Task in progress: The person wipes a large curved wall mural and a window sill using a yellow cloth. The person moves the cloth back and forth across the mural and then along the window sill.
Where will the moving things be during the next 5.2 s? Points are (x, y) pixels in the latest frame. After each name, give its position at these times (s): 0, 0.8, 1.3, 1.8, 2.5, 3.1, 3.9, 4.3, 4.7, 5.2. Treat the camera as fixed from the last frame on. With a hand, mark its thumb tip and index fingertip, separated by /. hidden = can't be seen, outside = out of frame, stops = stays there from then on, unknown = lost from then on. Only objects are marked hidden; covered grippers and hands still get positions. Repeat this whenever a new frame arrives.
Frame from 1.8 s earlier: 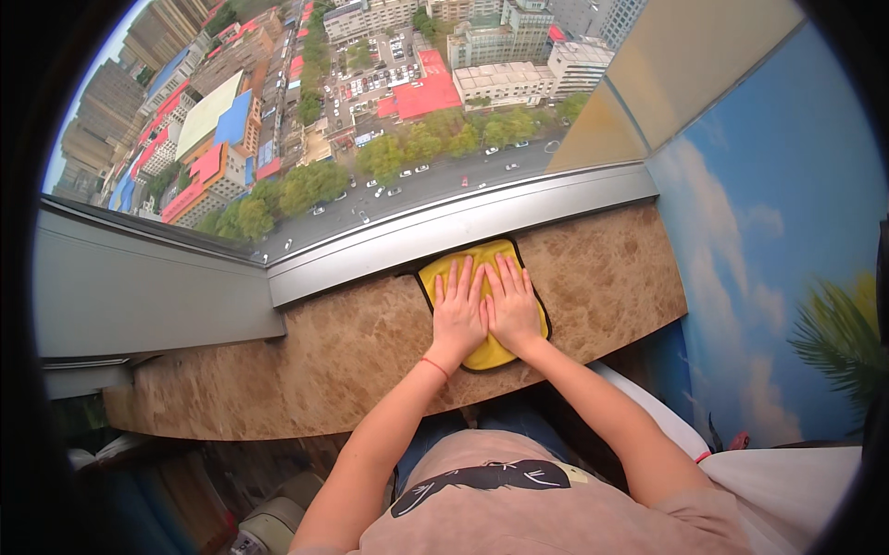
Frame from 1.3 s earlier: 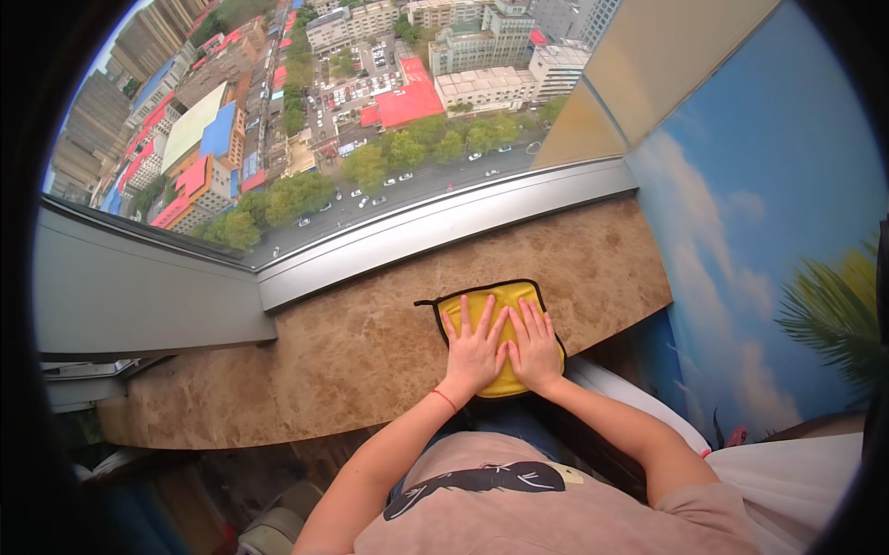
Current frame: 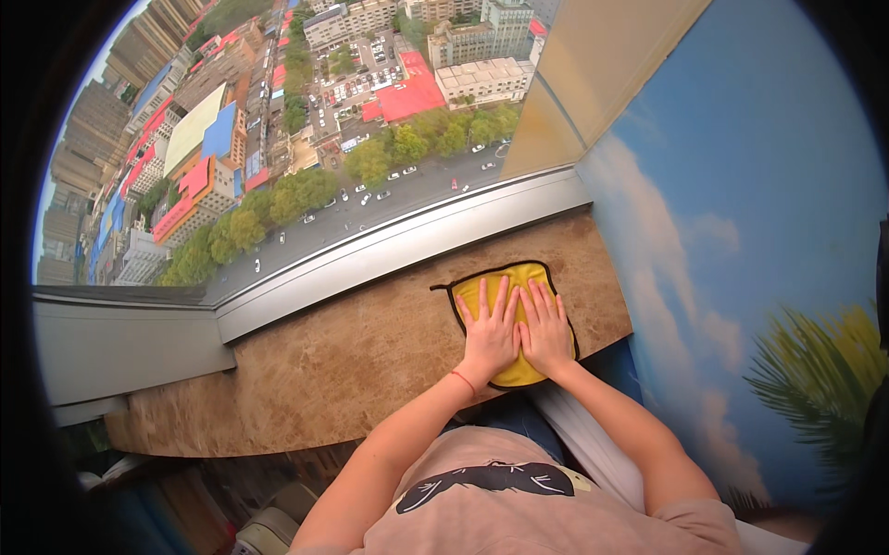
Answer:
yellow cloth with black trim: (513, 323) (572, 266) (592, 317) (566, 238) (509, 251) (509, 238) (474, 245) (448, 255) (433, 257) (336, 298)
left hand: (518, 325)/(515, 290) (573, 263)/(575, 232) (604, 315)/(609, 284) (565, 233)/(569, 198) (493, 265)/(489, 233) (503, 261)/(499, 223) (477, 257)/(454, 217) (450, 261)/(423, 225) (435, 272)/(415, 233) (345, 307)/(314, 274)
right hand: (523, 324)/(526, 290) (580, 260)/(584, 235) (602, 316)/(611, 296) (574, 229)/(574, 208) (521, 228)/(529, 208) (521, 222)/(519, 199) (475, 241)/(470, 212) (451, 256)/(440, 222) (436, 264)/(428, 228) (351, 302)/(332, 275)

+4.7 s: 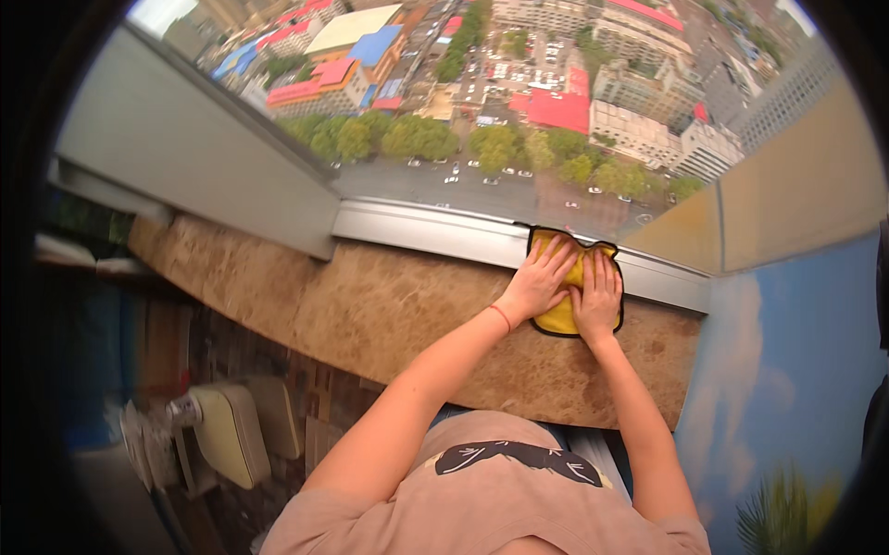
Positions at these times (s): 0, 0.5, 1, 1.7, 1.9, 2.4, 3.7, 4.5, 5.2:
yellow cloth with black trim: (574, 282) (471, 262) (465, 261) (372, 245) (374, 248) (374, 245) (380, 251) (436, 280) (474, 283)
left hand: (567, 294)/(573, 253) (473, 274)/(465, 230) (464, 274)/(457, 227) (374, 247)/(371, 211) (378, 252)/(369, 216) (373, 247)/(367, 211) (379, 237)/(376, 213) (437, 271)/(437, 243) (475, 276)/(481, 245)
right hand: (571, 288)/(586, 257) (481, 274)/(484, 242) (476, 268)/(475, 237) (391, 250)/(380, 222) (392, 257)/(383, 228) (389, 255)/(381, 225) (386, 260)/(385, 222) (446, 278)/(458, 242) (488, 277)/(504, 247)

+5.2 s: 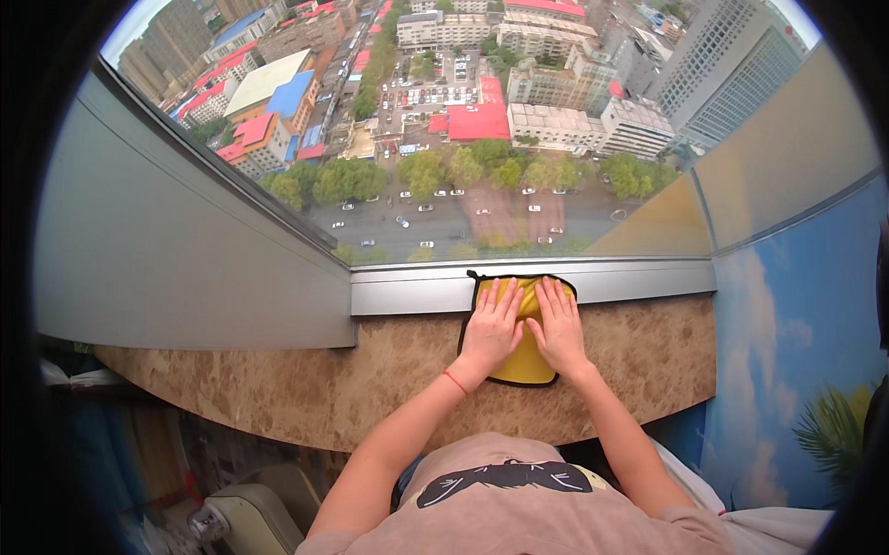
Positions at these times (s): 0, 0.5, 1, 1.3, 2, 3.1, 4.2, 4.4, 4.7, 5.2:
yellow cloth with black trim: (521, 329) (538, 327) (542, 331) (478, 329) (433, 321) (554, 169) (495, 107) (494, 166) (463, 99) (436, 125)
left hand: (520, 321)/(519, 289) (539, 324)/(542, 287) (542, 330)/(544, 291) (482, 328)/(466, 289) (439, 321)/(417, 279) (576, 248)/(556, 183) (483, 108)/(505, 74) (490, 167)/(497, 141) (449, 82)/(435, 33) (439, 115)/(417, 63)
right hand: (531, 319)/(541, 285) (549, 317)/(562, 285) (546, 319)/(560, 285) (480, 325)/(486, 287) (441, 312)/(439, 281) (592, 154)/(594, 139) (518, 90)/(525, 27) (503, 155)/(505, 107) (490, 97)/(499, 32) (467, 136)/(465, 78)

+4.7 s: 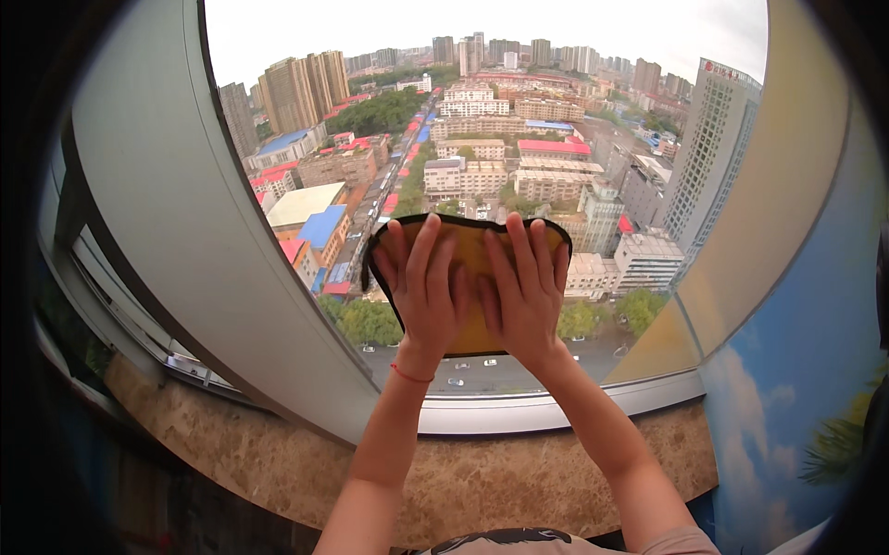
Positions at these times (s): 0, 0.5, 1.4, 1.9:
yellow cloth with black trim: (469, 283) (455, 296) (432, 282) (405, 181)
left hand: (462, 272)/(454, 243) (457, 290)/(444, 256) (431, 256)/(401, 210) (401, 152)/(363, 95)
right hand: (485, 281)/(489, 240) (473, 304)/(472, 268) (447, 263)/(441, 226) (416, 156)/(413, 106)

